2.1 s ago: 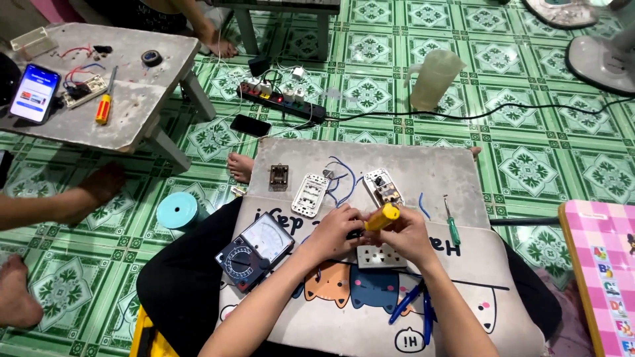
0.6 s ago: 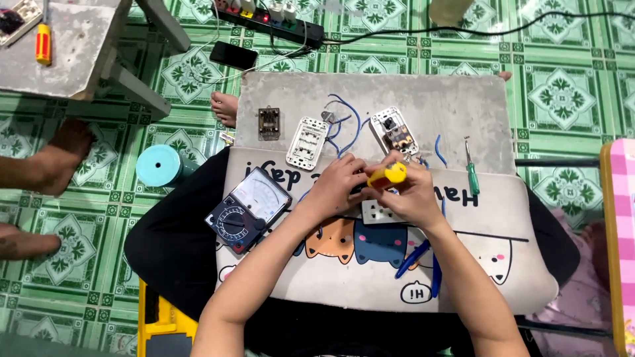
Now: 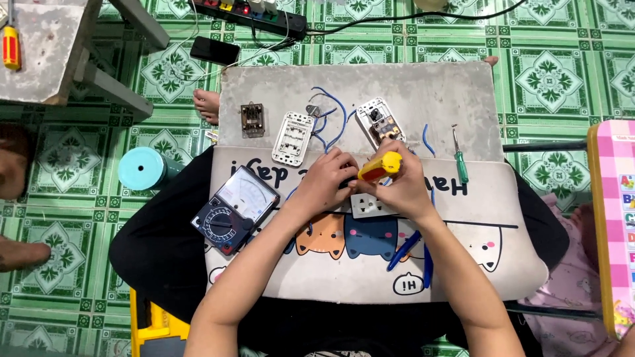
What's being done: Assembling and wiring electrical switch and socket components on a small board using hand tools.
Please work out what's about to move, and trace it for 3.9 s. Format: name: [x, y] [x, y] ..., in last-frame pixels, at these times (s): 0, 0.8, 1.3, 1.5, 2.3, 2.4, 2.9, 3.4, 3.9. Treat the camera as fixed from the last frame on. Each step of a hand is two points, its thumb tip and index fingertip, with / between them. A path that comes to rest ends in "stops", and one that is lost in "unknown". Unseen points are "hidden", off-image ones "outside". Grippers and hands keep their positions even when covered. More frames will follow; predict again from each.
yellow and red screwdriver: [380, 168] [384, 171] [382, 174] [381, 174] [375, 164] [376, 170] [373, 176] [370, 158] [447, 112]
black electrical switch block: [348, 182] [350, 180] [351, 180] [350, 181] [347, 182] [348, 182] [346, 183] [346, 182] [338, 173]
right hand: [353, 184]/[370, 161] [354, 186]/[362, 161] [359, 186]/[360, 163] [357, 187]/[367, 166] [354, 181]/[363, 160] [355, 182]/[360, 164] [359, 184]/[357, 167] [355, 173]/[367, 157] [436, 127]/[449, 116]

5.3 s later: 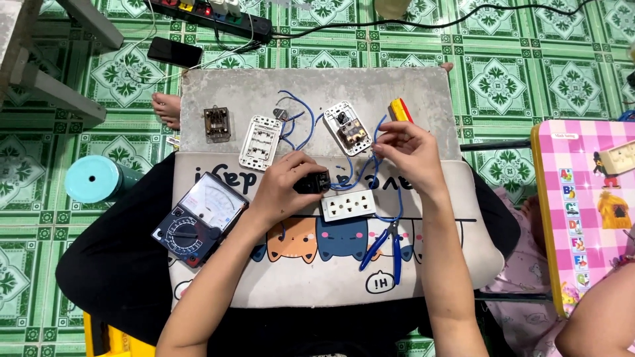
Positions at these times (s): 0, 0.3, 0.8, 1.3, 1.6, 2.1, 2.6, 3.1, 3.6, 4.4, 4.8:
yellow and red screwdriver: [401, 112] [401, 112] [401, 112] [401, 112] [401, 112] [401, 112] [401, 112] [401, 112] [401, 112] [401, 112] [411, 124]
black electrical switch block: [313, 182] [314, 181] [291, 158] [275, 162] [285, 158] [304, 182] [310, 195] [310, 195] [310, 195] [319, 190] [314, 194]
short blue wire: [377, 132] [371, 139] [383, 144] [381, 152] [390, 149] [386, 149] [390, 154] [387, 147] [385, 146] [389, 153] [392, 153]
left hand: [323, 189]/[324, 171] [322, 187]/[322, 169] [307, 163]/[299, 145] [266, 139]/[281, 146] [295, 157]/[296, 151] [324, 184]/[317, 167] [299, 158]/[303, 162] [294, 165]/[297, 154] [286, 150]/[285, 140] [329, 192]/[328, 183] [324, 200]/[328, 187]
right hand: [375, 149]/[379, 127] [370, 154]/[369, 133] [392, 145]/[388, 138] [386, 157]/[387, 153] [398, 151]/[393, 146] [396, 153]/[391, 147] [395, 150]/[391, 143] [389, 151]/[386, 144] [389, 148]/[386, 142] [391, 142]/[389, 139] [411, 141]/[421, 129]

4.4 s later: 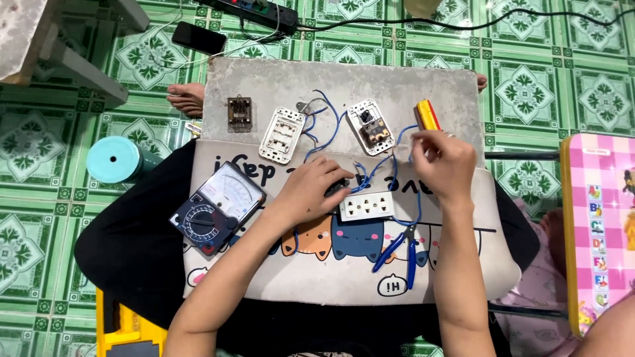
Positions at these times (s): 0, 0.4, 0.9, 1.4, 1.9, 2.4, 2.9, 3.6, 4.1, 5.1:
yellow and red screwdriver: [428, 117] [435, 124] [392, 155] [379, 167] [363, 178] [358, 186] [365, 178] [356, 180] [350, 174] [363, 173]
left hand: [348, 190]/[347, 179] [343, 197]/[348, 184] [343, 198]/[348, 186] [341, 199]/[346, 189] [342, 200]/[344, 192] [339, 201]/[338, 194] [340, 199]/[339, 196] [339, 199]/[339, 193] [342, 199]/[335, 195] [339, 199]/[342, 189]
right hand: [415, 142]/[413, 139] [434, 142]/[446, 130] [366, 176]/[371, 156] [359, 184]/[364, 163] [349, 191]/[350, 175] [342, 198]/[348, 176] [349, 194]/[348, 176] [345, 195]/[344, 162] [341, 191]/[348, 151] [353, 189]/[352, 157]

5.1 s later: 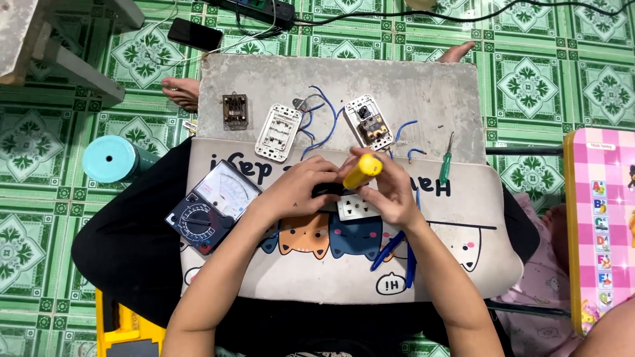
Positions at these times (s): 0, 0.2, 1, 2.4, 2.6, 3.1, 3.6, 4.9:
yellow and red screwdriver: [361, 172] [358, 173] [379, 174] [357, 171] [358, 166] [368, 167] [432, 143] [417, 133]
left hand: [337, 198]/[341, 188] [337, 198]/[341, 189] [336, 199]/[337, 192] [338, 197]/[339, 188] [337, 198]/[341, 188] [335, 196]/[341, 187] [325, 191]/[326, 183] [338, 183]/[342, 167]
right hand: [352, 188]/[350, 155] [345, 195]/[349, 162] [344, 190]/[345, 158] [344, 188]/[349, 159] [346, 190]/[349, 157] [341, 191]/[348, 157] [397, 160]/[419, 124] [407, 151]/[427, 117]

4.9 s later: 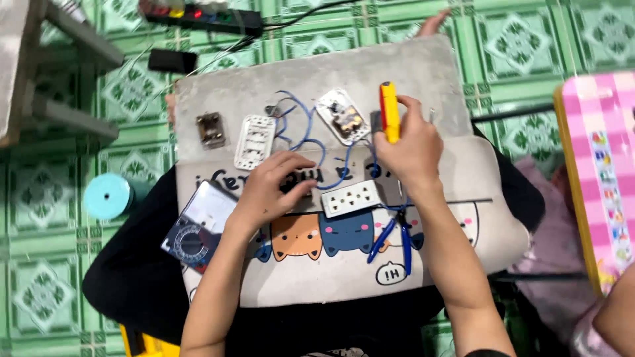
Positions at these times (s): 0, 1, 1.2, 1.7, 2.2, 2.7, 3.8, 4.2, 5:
yellow and red screwdriver: [390, 117] [375, 120] stops
white switch plate with brown fuse holder: [343, 116] [323, 119] [314, 129] [310, 138] [312, 137] [304, 128] stops
small green screwdriver: hidden [434, 97] [392, 122] [361, 160] [350, 166] [345, 160] [344, 164] [343, 160] [347, 165]
left hand: [314, 183]/[316, 166] [328, 138]/[323, 103] [325, 146]/[309, 115] [313, 148]/[311, 141] stops
right hand: [382, 137]/[396, 99] [431, 104]/[428, 81] [399, 130]/[385, 116] [354, 167]/[356, 157] [335, 171]/[343, 162] [336, 161]/[337, 157] [355, 164]/[352, 131] [352, 156]/[358, 119] [346, 162]/[361, 118]

